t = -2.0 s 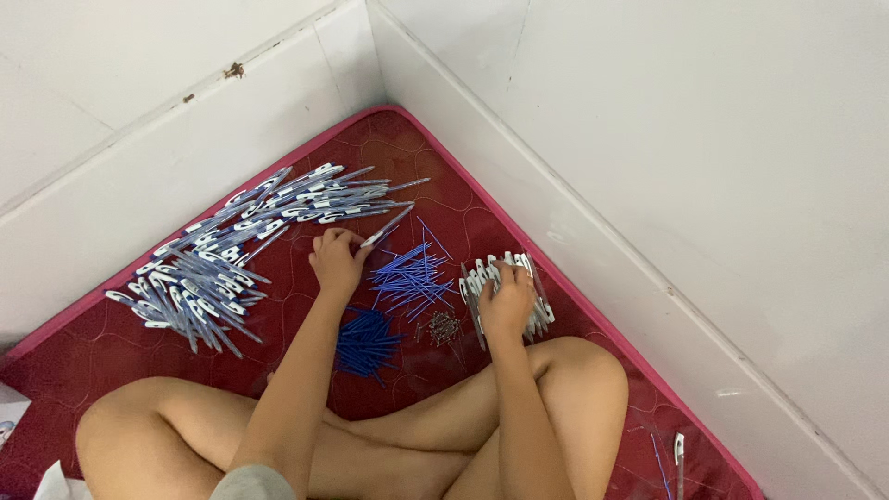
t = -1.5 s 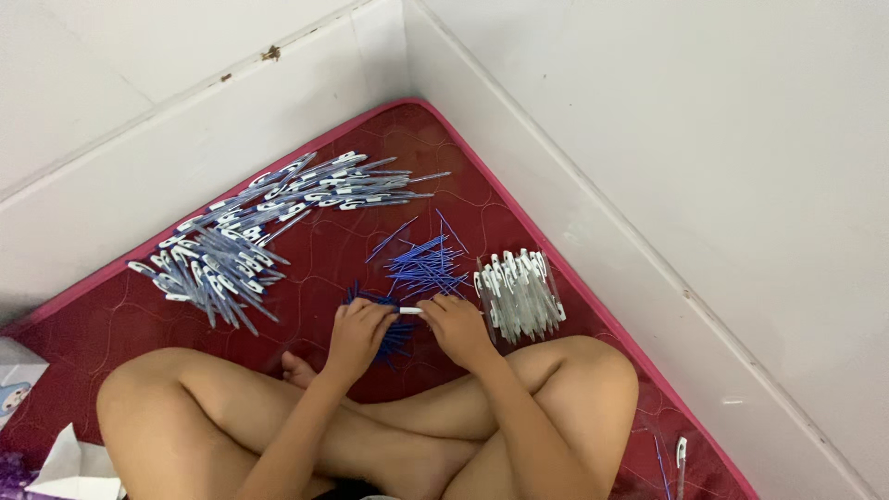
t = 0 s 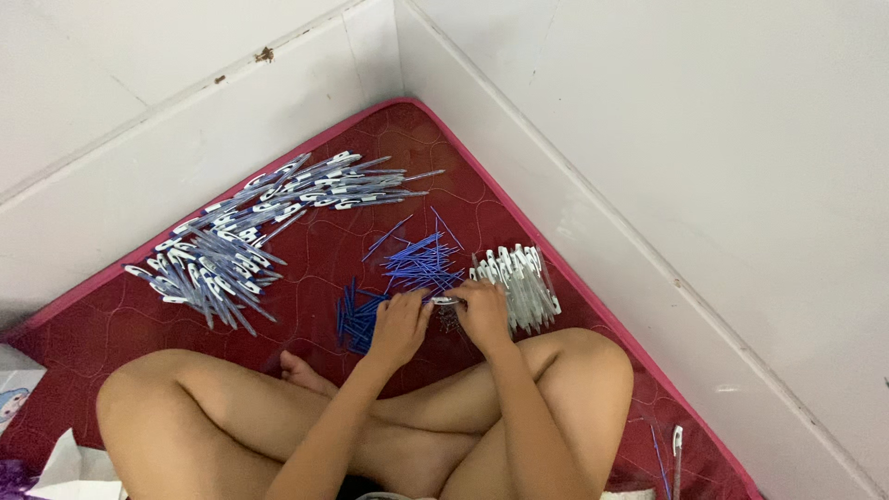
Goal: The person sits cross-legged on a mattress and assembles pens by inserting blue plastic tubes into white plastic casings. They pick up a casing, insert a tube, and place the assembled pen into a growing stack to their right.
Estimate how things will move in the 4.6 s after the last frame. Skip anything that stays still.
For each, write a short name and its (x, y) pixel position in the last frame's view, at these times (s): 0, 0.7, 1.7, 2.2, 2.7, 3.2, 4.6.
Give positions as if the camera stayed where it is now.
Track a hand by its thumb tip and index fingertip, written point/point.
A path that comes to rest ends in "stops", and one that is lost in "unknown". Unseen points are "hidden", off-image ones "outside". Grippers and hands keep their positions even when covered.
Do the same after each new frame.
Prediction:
clear pen with white clip: (447, 300) (467, 299) hidden hidden hidden hidden hidden
clear pen with white clip: hidden hidden (372, 207) (407, 301) (409, 313) (429, 301) (446, 287)
left hand: (428, 301)/(424, 296) (431, 302)/(403, 301) (355, 222)/(343, 213) (384, 307)/(383, 301) (384, 302)/(385, 328) (374, 296)/(376, 323) (358, 305)/(364, 323)
right hand: (458, 302)/(446, 298) (480, 291)/(470, 299) (499, 263)/(510, 243) (419, 307)/(423, 307) (416, 318)/(418, 315) (438, 304)/(431, 299) (439, 307)/(441, 301)

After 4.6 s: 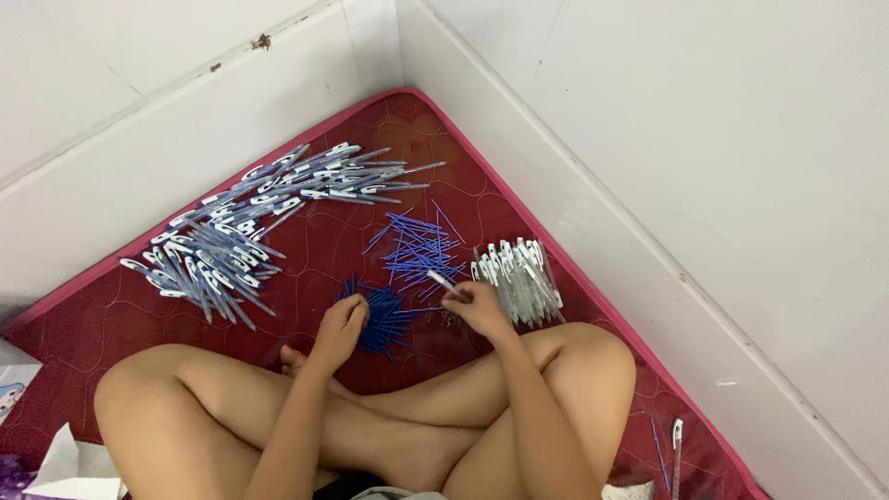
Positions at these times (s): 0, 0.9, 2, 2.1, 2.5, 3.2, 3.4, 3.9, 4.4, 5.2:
clear pen with white clip: (450, 286) (447, 286) (557, 267) stops
clear pen with white clip: hidden hidden hidden hidden (402, 300) (413, 320) (413, 319) (458, 300) (449, 305) (512, 286)
left hand: (361, 304)/(367, 323) (412, 299)/(409, 297) (315, 207)/(312, 208) (316, 211)/(311, 210) (378, 298)/(376, 292) (389, 318)/(387, 335) (381, 308)/(387, 336) (361, 311)/(335, 319) (416, 294)/(414, 305) (429, 299)/(390, 289)
right hand: (443, 306)/(445, 299) (449, 300)/(450, 296) (508, 274)/(526, 258) (508, 272)/(522, 256) (414, 314)/(418, 275) (422, 325)/(419, 321) (422, 322)/(418, 316) (467, 301)/(462, 299) (463, 301)/(455, 305) (503, 285)/(502, 278)

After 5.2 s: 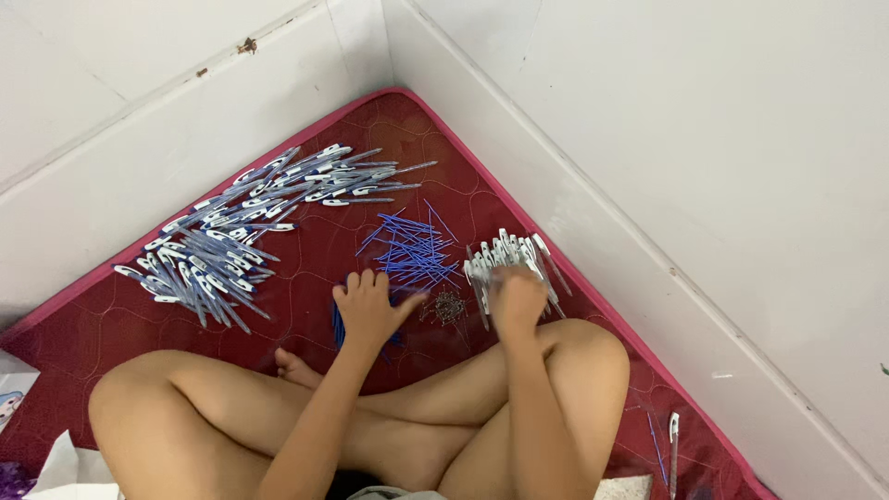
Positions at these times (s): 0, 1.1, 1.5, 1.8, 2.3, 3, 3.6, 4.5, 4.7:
clear pen with white clip: (356, 201) (409, 290) (405, 309) (418, 307) (459, 290) (457, 299) (532, 264) hidden hidden
left hand: (422, 297)/(383, 287) (400, 292)/(399, 286) (385, 305)/(388, 319) (372, 298)/(375, 316) (340, 310)/(326, 318) (417, 301)/(396, 304) (391, 237)/(370, 212) (390, 300)/(386, 290) (380, 311)/(377, 305)
right hand: (496, 281)/(495, 274) (413, 297)/(409, 276) (411, 310)/(410, 309) (427, 306)/(418, 302) (468, 291)/(455, 286) (469, 294)/(454, 296) (523, 274)/(528, 253) (409, 303)/(406, 288) (403, 311)/(403, 306)

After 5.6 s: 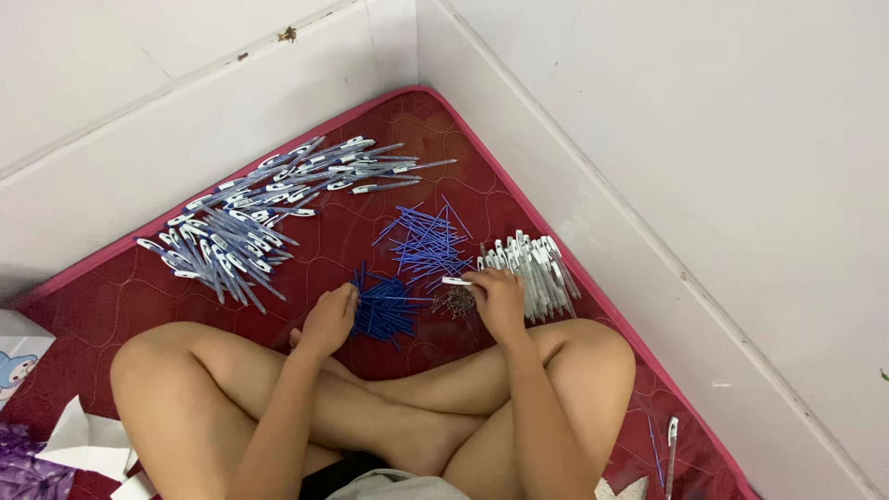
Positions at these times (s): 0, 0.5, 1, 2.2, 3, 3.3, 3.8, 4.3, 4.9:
clear pen with white clip: (464, 282) (478, 290) (539, 273) hidden hidden hidden hidden hidden hidden
clear pen with white clip: (383, 186) (383, 186) (383, 186) (386, 185) (412, 303) (413, 303) (425, 296) (460, 282) (467, 283)
left hand: (354, 291)/(353, 310) (360, 268)/(359, 293) (372, 235)/(365, 251) (368, 203)/(356, 188) (398, 305)/(392, 300) (395, 297)/(392, 312) (398, 286)/(395, 315) (348, 285)/(353, 303) (395, 293)/(387, 262)
right hand: (467, 287)/(461, 280) (488, 286)/(483, 289) (532, 278)/(535, 260) (521, 261)/(527, 247) (418, 304)/(427, 307) (419, 305)/(427, 305) (425, 301)/(429, 294) (462, 283)/(463, 281) (469, 286)/(468, 282)

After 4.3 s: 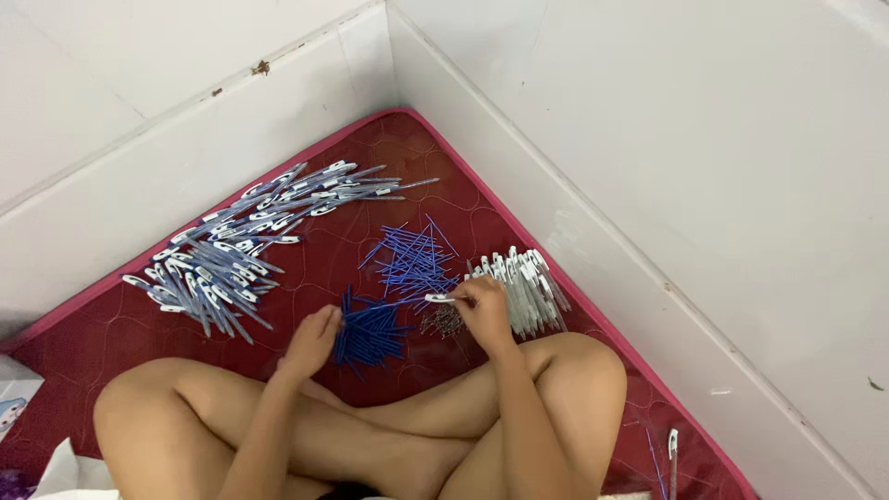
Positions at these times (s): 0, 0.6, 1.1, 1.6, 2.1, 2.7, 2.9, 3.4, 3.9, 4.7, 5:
clear pen with white clip: (449, 299) (455, 299) (472, 305) (543, 278) hidden hidden hidden hidden hidden hidden hidden
clear pen with white clip: hidden hidden hidden hidden (353, 194) (418, 303) (420, 316) (445, 307) (451, 307) (465, 310) (522, 290)
left hand: (338, 307)/(344, 325) (385, 312)/(375, 282) (407, 299)/(403, 295) (384, 239)/(379, 218) (351, 207)/(350, 207) (406, 308)/(396, 288) (399, 313)/(396, 312) (379, 305)/(383, 314) (388, 300)/(386, 294) (380, 288)/(371, 303) (379, 261)/(370, 273)
right hand: (452, 299)/(452, 297) (460, 302)/(458, 297) (480, 300)/(473, 302) (532, 287)/(530, 275) (530, 280)/(540, 264) (427, 313)/(438, 313) (428, 315)/(440, 322) (457, 315)/(452, 307) (464, 305)/(457, 305) (480, 301)/(472, 309) (512, 288)/(509, 291)

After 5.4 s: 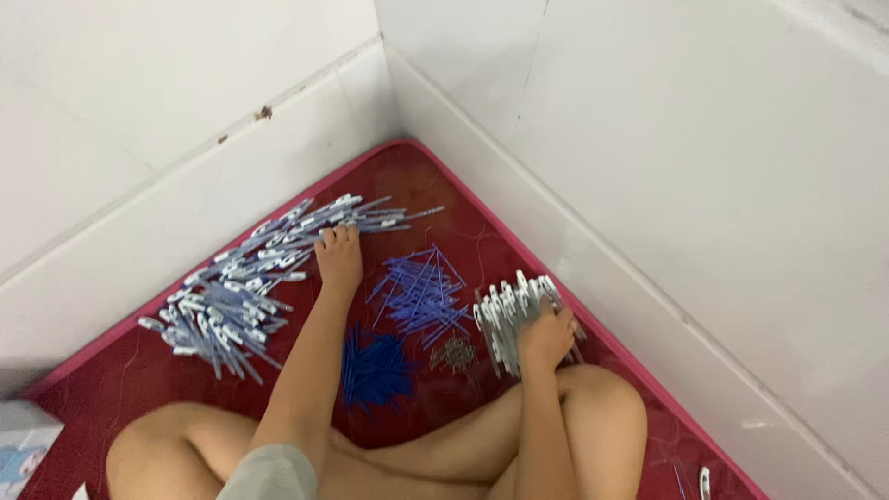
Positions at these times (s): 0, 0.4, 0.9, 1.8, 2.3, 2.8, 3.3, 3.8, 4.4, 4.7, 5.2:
clear pen with white clip: hidden (360, 223) (417, 362) (415, 374) (458, 351) (445, 359) (479, 344) (536, 322) hidden hidden hidden
clear pen with white clip: hidden hidden hidden hidden hidden hidden hidden hidden (375, 232) (404, 248) (417, 344)
thin blue ink refill: hidden hidden hidden hidden hidden (414, 357) (414, 345) (383, 305) hidden hidden hidden
left hand: (354, 244)/(351, 234) (358, 228)/(360, 228) (411, 364)/(403, 348) (389, 364)/(387, 384) (337, 350)/(343, 374) (413, 357)/(413, 337) (386, 338)/(384, 353) (383, 307)/(377, 318) (357, 238)/(356, 233) (386, 255)/(389, 250) (407, 345)/(398, 339)
right hand: (536, 316)/(543, 298) (531, 313)/(548, 288) (426, 365)/(428, 355) (429, 382)/(423, 374) (475, 353)/(467, 348) (466, 361)/(456, 353) (500, 344)/(488, 343) (529, 326)/(528, 315) (527, 313)/(547, 294) (490, 307)/(502, 282) (424, 348)/(424, 341)

